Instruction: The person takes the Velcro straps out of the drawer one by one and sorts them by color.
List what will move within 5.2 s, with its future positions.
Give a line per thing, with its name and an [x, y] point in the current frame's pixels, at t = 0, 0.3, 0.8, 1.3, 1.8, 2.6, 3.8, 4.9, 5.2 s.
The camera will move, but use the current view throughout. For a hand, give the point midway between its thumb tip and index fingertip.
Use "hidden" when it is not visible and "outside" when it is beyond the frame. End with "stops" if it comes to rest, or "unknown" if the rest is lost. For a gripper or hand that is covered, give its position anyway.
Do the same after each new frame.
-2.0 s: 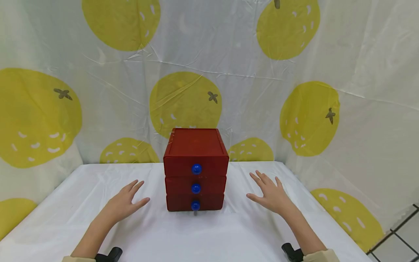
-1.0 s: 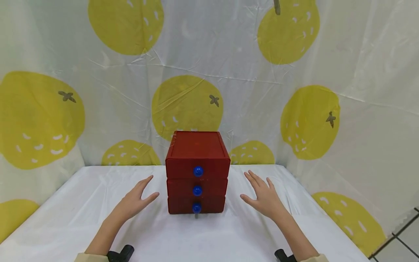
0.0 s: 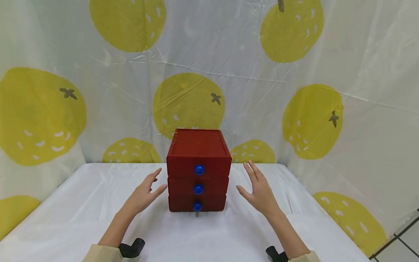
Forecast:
left hand: [168, 178] [168, 176] [168, 171] [171, 172] [175, 173] [175, 174] stops
right hand: [246, 176] [244, 175] [235, 170] [226, 167] [215, 166] [200, 171] [199, 173] [200, 177] [201, 179]

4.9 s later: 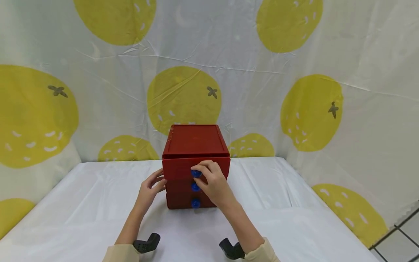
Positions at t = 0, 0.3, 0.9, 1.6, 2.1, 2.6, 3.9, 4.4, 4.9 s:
red top drawer with blue knob: [196, 168] [196, 169] [197, 172] [197, 175] [197, 180] [197, 182] [197, 187] stops
right hand: [197, 175] [198, 177] [198, 181] [198, 185] [199, 190] [199, 196] [198, 204] [198, 197] [200, 185]

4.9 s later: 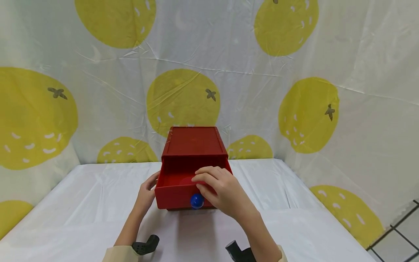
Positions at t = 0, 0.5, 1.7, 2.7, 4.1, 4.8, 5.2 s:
red Velcro strap roll: [190, 180] [190, 180] [190, 180] [187, 180] [190, 179] [193, 171] [199, 165]
right hand: [199, 186] [201, 183] [197, 185] [200, 186] [202, 187] [203, 178] [209, 171]

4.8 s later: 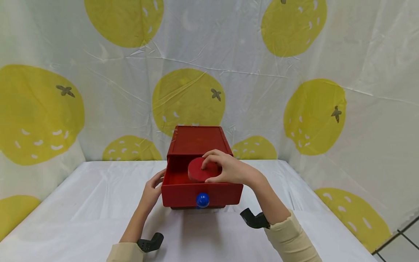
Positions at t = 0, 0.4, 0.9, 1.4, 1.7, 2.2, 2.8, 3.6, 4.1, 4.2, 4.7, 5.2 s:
red Velcro strap roll: [202, 170] [209, 164] [220, 155] [234, 147] [240, 147] [248, 150] [253, 156] [258, 164] [259, 171] [259, 172] [258, 179] [258, 182]
right hand: [208, 177] [215, 171] [226, 162] [239, 153] [245, 151] [251, 155] [257, 160] [261, 168] [262, 174] [263, 175] [262, 182] [262, 186]

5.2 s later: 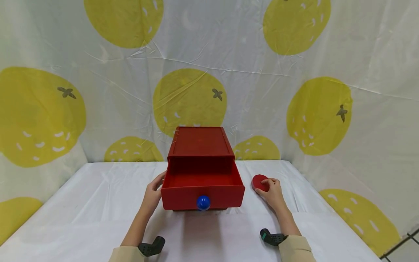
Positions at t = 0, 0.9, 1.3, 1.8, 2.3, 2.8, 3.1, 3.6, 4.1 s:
right hand: [265, 187] [265, 188] [265, 189] [265, 184] [262, 180] [260, 174] [258, 169] [252, 164] [248, 161]

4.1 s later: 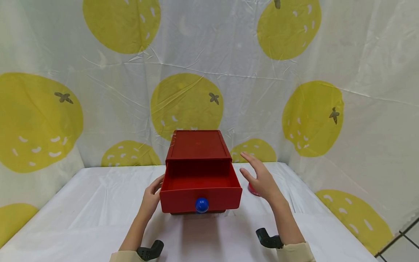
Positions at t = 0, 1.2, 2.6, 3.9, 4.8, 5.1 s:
red top drawer with blue knob: [201, 190] [201, 190] [201, 188] [199, 174] [199, 169] [199, 169]
right hand: [245, 163] [223, 178] [182, 215] [201, 188] [208, 182] [209, 181]

